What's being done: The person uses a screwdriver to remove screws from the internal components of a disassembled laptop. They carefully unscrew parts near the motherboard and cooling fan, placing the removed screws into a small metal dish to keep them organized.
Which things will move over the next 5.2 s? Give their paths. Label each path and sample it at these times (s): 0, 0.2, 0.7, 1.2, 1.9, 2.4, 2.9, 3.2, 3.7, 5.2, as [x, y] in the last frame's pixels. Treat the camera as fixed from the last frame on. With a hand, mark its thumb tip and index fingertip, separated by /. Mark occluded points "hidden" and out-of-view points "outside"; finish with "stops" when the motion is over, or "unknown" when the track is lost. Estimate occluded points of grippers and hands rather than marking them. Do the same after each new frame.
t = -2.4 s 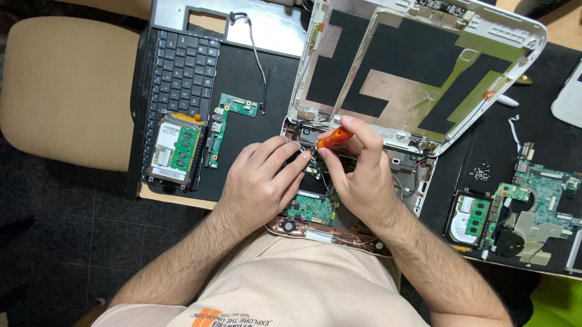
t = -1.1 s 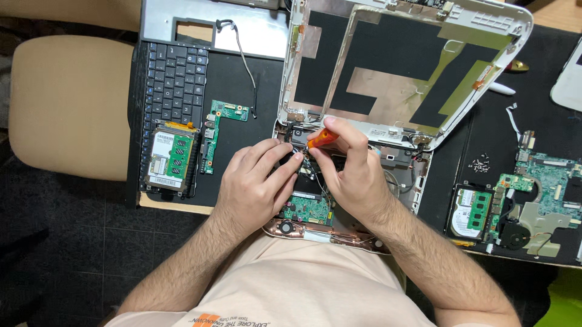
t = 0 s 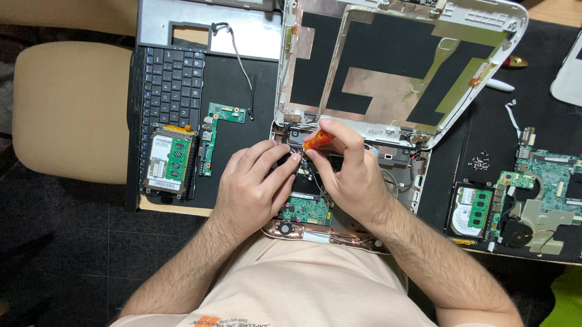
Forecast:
orange-handled screwdriver: [316, 141] [315, 141] [322, 136] [340, 127] [347, 127] [345, 135] [338, 138] [335, 139] [344, 135] [333, 132]
left hand: [294, 173]/[300, 157] [293, 173]/[300, 157] [294, 173]/[300, 158] [303, 156]/[299, 157] [310, 153]/[307, 151] [310, 152]/[304, 154] [310, 152]/[303, 154] [310, 152]/[303, 154] [312, 157]/[298, 152] [318, 179]/[298, 152]
right hand: [310, 150]/[323, 120] [310, 150]/[322, 119] [316, 145]/[336, 108] [329, 141]/[366, 98] [331, 144]/[371, 99] [328, 149]/[370, 108] [324, 151]/[359, 115] [321, 153]/[356, 116] [328, 148]/[367, 111] [322, 146]/[352, 106]

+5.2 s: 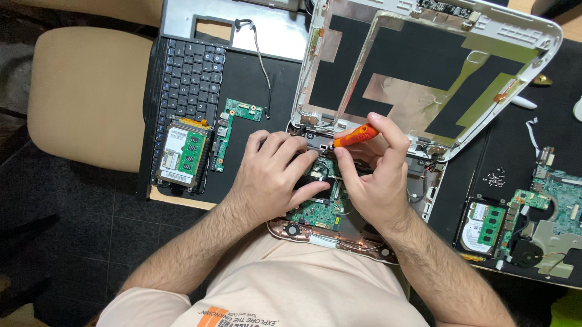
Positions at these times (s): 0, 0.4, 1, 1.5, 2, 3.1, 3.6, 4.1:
orange-handled screwdriver: [352, 137] [351, 138] [344, 141] [339, 143] [336, 145] [319, 160] stops
left hand: [332, 184]/[314, 155] [329, 181]/[312, 158] [317, 174]/[308, 160] [312, 174]/[306, 159] [311, 173]/[306, 159] [305, 176]/[299, 162] stops
right hand: [339, 150]/[373, 113] [337, 151]/[371, 114] [333, 154]/[364, 117] [329, 155]/[355, 124] [327, 156]/[348, 125] [328, 165]/[340, 164] [316, 156]/[334, 157] [322, 162]/[341, 157]

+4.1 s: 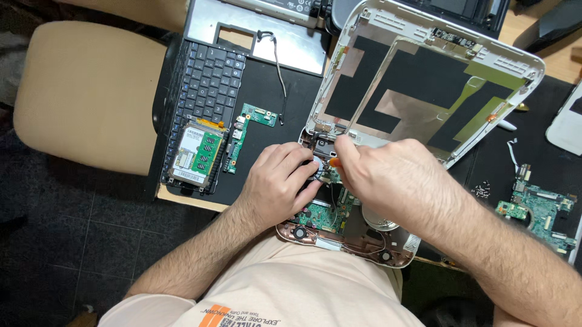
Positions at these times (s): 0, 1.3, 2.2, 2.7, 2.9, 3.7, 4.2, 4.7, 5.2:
orange-handled screwdriver: [334, 163] [335, 161] [332, 162] hidden hidden hidden hidden [394, 176] [331, 180]
right hand: [339, 166]/[357, 161] [361, 164]/[356, 165] [353, 160]/[355, 169] [341, 164]/[352, 168] [366, 167]/[353, 168] [366, 170]/[350, 169] [369, 172]/[347, 169] [372, 174]/[384, 170] [339, 174]/[332, 168]

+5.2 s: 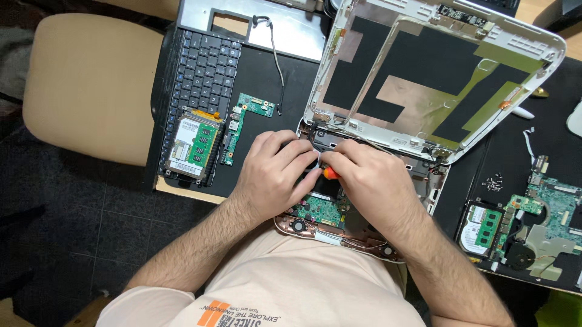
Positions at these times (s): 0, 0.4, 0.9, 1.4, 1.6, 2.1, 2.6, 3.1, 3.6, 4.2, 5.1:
orange-handled screwdriver: [330, 173] [331, 170] [338, 164] [331, 168] [331, 169] [331, 167] [331, 166] [331, 166] [331, 165] [333, 166] [425, 215]
left hand: [321, 165]/[317, 154] [318, 164]/[315, 150] [315, 163]/[314, 145] [314, 162]/[312, 149] [316, 167]/[314, 149] [320, 169]/[317, 150] [323, 171]/[318, 148] [330, 177]/[317, 145] [337, 187]/[317, 144] [341, 191]/[319, 141] [337, 192]/[318, 153]
right hand: [338, 166]/[330, 160] [338, 169]/[329, 160] [340, 165]/[330, 158] [335, 167]/[330, 158] [335, 168]/[329, 160] [334, 166]/[326, 152] [337, 165]/[326, 140] [335, 164]/[326, 141] [336, 164]/[327, 143] [337, 164]/[332, 152] [409, 212]/[412, 203]

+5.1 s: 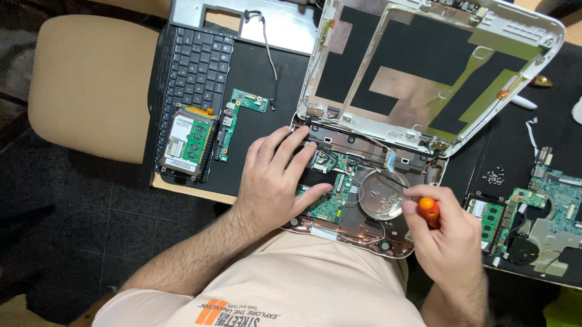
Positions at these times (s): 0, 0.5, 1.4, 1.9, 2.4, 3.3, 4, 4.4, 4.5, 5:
orange-handled screwdriver: [424, 208] [449, 238] [354, 182] [362, 159] [360, 173] [361, 173] [376, 183] [387, 212] [390, 217] [397, 235]
left hand: [333, 185]/[313, 146] [343, 187]/[329, 154] [336, 170]/[335, 153] [332, 171]/[327, 146] [331, 172]/[331, 153] [334, 165]/[335, 161] [329, 168]/[336, 157] [326, 169]/[338, 158] [327, 169]/[339, 158] [335, 172]/[340, 160]
right hand: [408, 205]/[411, 196] [437, 228]/[431, 215] [359, 184]/[363, 176] [365, 168]/[373, 160] [361, 183]/[363, 174] [362, 180]/[367, 174] [369, 187]/[370, 177] [376, 204]/[372, 201] [379, 207]/[374, 206] [381, 225]/[391, 219]

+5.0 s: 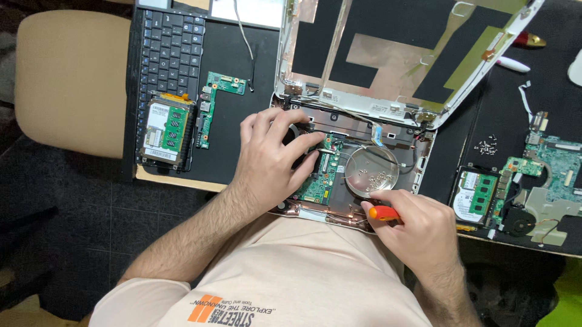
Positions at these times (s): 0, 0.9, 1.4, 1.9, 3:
orange-handled screwdriver: [382, 213] [385, 210] [386, 214] [393, 248] [331, 229]
small round metal dish: [372, 172] [372, 172] [379, 173] [382, 195] [234, 150]
left hand: [315, 151]/[318, 138] [314, 169]/[311, 156] [304, 165]/[304, 163] [288, 157]/[290, 159] [234, 179]/[236, 177]
right hand: [366, 203]/[376, 196] [387, 205]/[383, 199] [386, 204]/[381, 199] [390, 225]/[387, 220] [317, 209]/[312, 196]

